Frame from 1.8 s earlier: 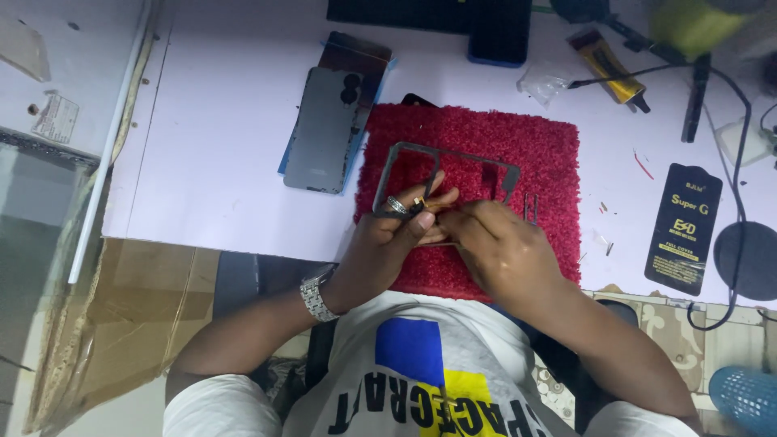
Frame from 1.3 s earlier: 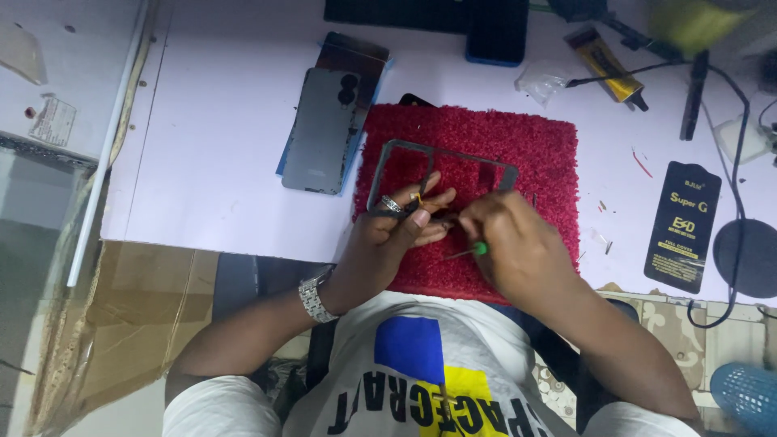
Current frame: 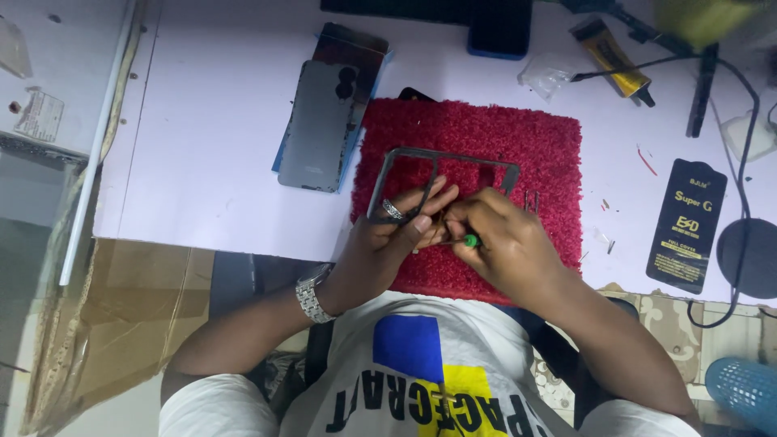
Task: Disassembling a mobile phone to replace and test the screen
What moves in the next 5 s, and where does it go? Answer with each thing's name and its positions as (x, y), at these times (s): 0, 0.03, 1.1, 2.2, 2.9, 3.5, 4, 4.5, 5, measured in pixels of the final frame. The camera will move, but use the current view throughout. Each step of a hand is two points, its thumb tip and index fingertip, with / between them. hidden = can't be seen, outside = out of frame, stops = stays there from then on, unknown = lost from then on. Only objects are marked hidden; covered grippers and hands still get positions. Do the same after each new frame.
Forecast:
grey phone mid-frame: (442, 198) (442, 198) (446, 195) (443, 184) (476, 225) (462, 244) (458, 244) (464, 241) (467, 239)
green-handled screwdriver: (470, 242) (470, 242) (486, 240) (647, 220) (580, 222) (503, 234) (494, 232) (517, 231) (543, 231)
left hand: (438, 217)/(453, 181) (436, 216)/(452, 180) (422, 216)/(441, 179) (418, 217)/(435, 179) (433, 250)/(435, 184) (446, 230)/(467, 209) (442, 226)/(462, 205) stops
right hand: (450, 232)/(451, 223) (450, 232)/(452, 224) (456, 222)/(455, 227) (611, 163)/(627, 153) (531, 213)/(514, 206) (477, 216)/(472, 205) (472, 216)/(462, 208) (483, 209)/(480, 195) (480, 221)/(473, 211)

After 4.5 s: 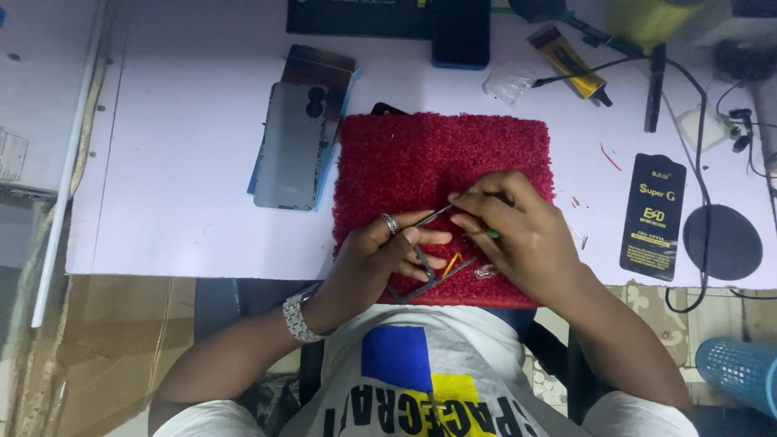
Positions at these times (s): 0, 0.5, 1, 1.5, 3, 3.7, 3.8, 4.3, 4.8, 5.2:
grey phone mid-frame: (442, 246) (445, 245) (443, 249) (453, 256) (378, 254) (384, 255) (383, 253) (374, 249) (370, 264) (384, 256)
green-handled screwdriver: (492, 233) (516, 232) (541, 230) (539, 213) (465, 245) (462, 242) (460, 241) (451, 239) (451, 246) (450, 251)
left hand: (412, 230)/(435, 212) (413, 233)/(434, 214) (413, 235)/(435, 218) (371, 223)/(436, 223) (394, 226)/(423, 211) (375, 226)/(434, 217) (386, 224)/(437, 218) (416, 221)/(438, 208) (429, 255)/(438, 241) (423, 250)/(442, 241)
right hand: (457, 214)/(453, 200) (455, 226)/(449, 217) (513, 205)/(520, 200) (495, 215)/(485, 210) (470, 267)/(429, 229) (483, 261)/(434, 233) (474, 258)/(432, 232) (449, 254)/(430, 242) (458, 284)/(425, 254) (477, 272)/(424, 242)

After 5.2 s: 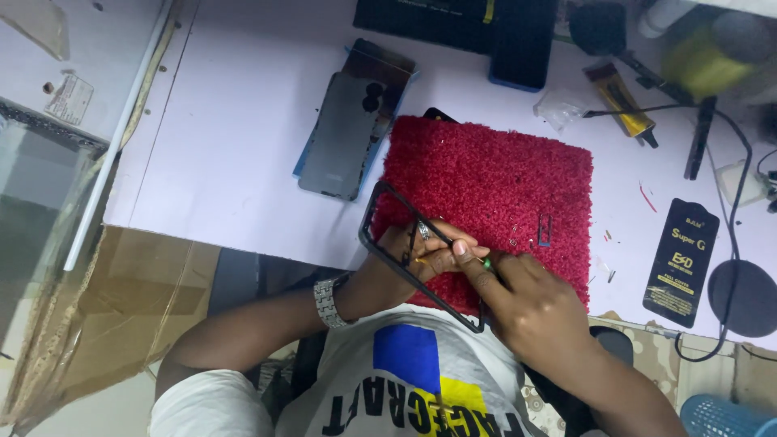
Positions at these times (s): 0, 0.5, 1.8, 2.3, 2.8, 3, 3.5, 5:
grey phone mid-frame: (422, 256) (458, 233) (448, 282) stops
green-handled screwdriver: (487, 262) (524, 251) (501, 250) (514, 268) stops
left hand: (467, 256)/(484, 250) (462, 289)/(473, 262) (445, 261)/(443, 255) (442, 254)/(438, 256) (443, 251)/(437, 256) (445, 252)/(435, 256) (444, 254)/(432, 257) (445, 258)/(437, 258)
right hand: (509, 286)/(464, 249) (483, 268)/(491, 233) (479, 254)/(481, 247) (504, 277)/(490, 274) (503, 277)/(493, 276) (503, 279)/(492, 277) (499, 279)/(495, 278) (501, 279)/(503, 287)

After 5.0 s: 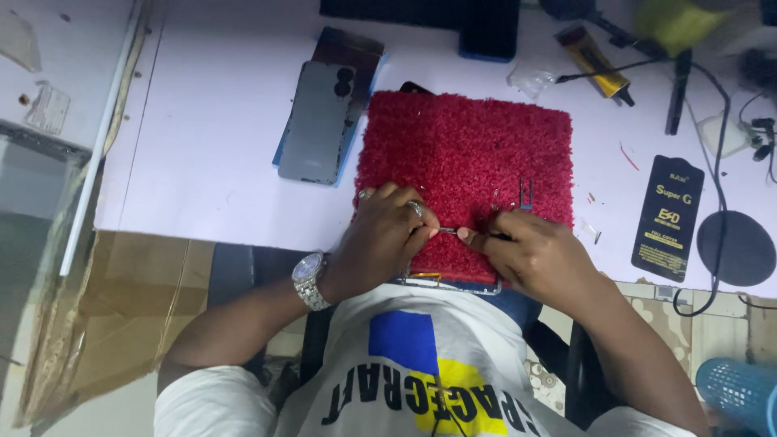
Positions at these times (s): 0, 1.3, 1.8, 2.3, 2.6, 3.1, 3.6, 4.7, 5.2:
grey phone mid-frame: (437, 257) (430, 267) (432, 270) (433, 271) (452, 271) (486, 257) (555, 198) (512, 215) (512, 215)
green-handled screwdriver: (498, 235) (441, 235) (430, 246) (471, 247) (603, 164) (540, 95) (515, 118) stops
grey phone back cover: (317, 123) (317, 123) (317, 123) (317, 123) (317, 123) (317, 123) (317, 123) (335, 107) (238, 105)
left hand: (430, 234)/(423, 235) (426, 238)/(421, 233) (426, 234)/(421, 234) (429, 235)/(418, 238) (431, 235)/(427, 230) (461, 206)/(458, 211) (468, 139)/(462, 147) (359, 147)/(323, 76) (260, 126)/(228, 83)
right hand: (488, 249)/(492, 258) (449, 234)/(463, 243) (450, 248)/(457, 248) (452, 246)/(458, 238) (580, 139)/(579, 159) (539, 110)/(536, 76) outside/(769, 107) (628, 233)/(623, 224) (539, 239)/(537, 223)

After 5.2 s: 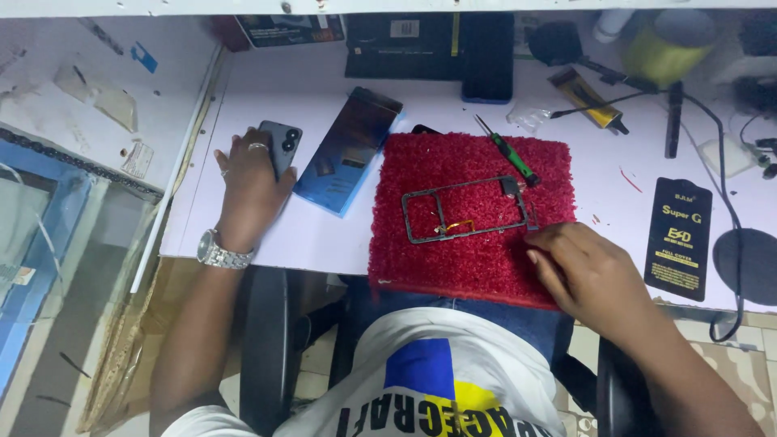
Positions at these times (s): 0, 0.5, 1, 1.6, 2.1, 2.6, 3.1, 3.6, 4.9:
light blue LCD screen box: (347, 152) (355, 141) (351, 161) (398, 196) (405, 191) (410, 189) (419, 193) (421, 196) (305, 173)
blue bubble sleeve: hidden hidden hidden hidden hidden hidden hidden (478, 187) (499, 216)
left hand: (291, 170)/(267, 138) (362, 182)/(324, 131) (340, 217)/(309, 151) (361, 245)/(354, 177) (367, 233)/(362, 169) (366, 227)/(369, 164) (371, 226)/(381, 167) (372, 224)/(387, 169) (295, 207)/(303, 154)
right hand: (530, 258)/(528, 243) (486, 281)/(493, 277) (491, 248)/(488, 243) (452, 180)/(446, 168) (457, 167)/(457, 157) (467, 191)/(464, 170) (475, 185)/(461, 183) (473, 199)/(465, 187) (550, 232)/(563, 204)

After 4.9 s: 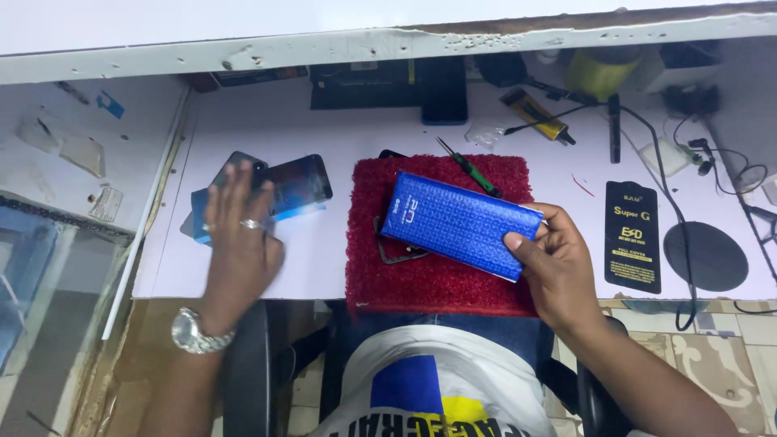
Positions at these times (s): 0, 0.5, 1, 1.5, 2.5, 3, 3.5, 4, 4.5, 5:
blue bubble sleeve: (461, 225) (416, 241) (397, 245) (399, 244) (317, 220) (190, 147) (209, 208) stops
phone body with screen and exposed battery: hidden hidden hidden (455, 279) (419, 259) (436, 250) (433, 255) (411, 249) (402, 244) (404, 243)
left hand: (268, 232)/(271, 180) (375, 247)/(375, 167) (343, 271)/(365, 174) (327, 248)/(365, 164) (197, 210)/(243, 140) (261, 173)/(113, 115) (401, 236)/(434, 230) (417, 254)/(409, 221) (413, 251)/(396, 221) (416, 251)/(397, 221)
right hand: (511, 237)/(521, 209) (479, 259)/(468, 237) (471, 271)/(453, 259) (457, 287)/(450, 265) (472, 281)/(469, 257) (480, 264)/(482, 242) (463, 227)/(452, 225) (451, 234)/(449, 217) (436, 254)/(432, 248) (435, 257)/(430, 248)

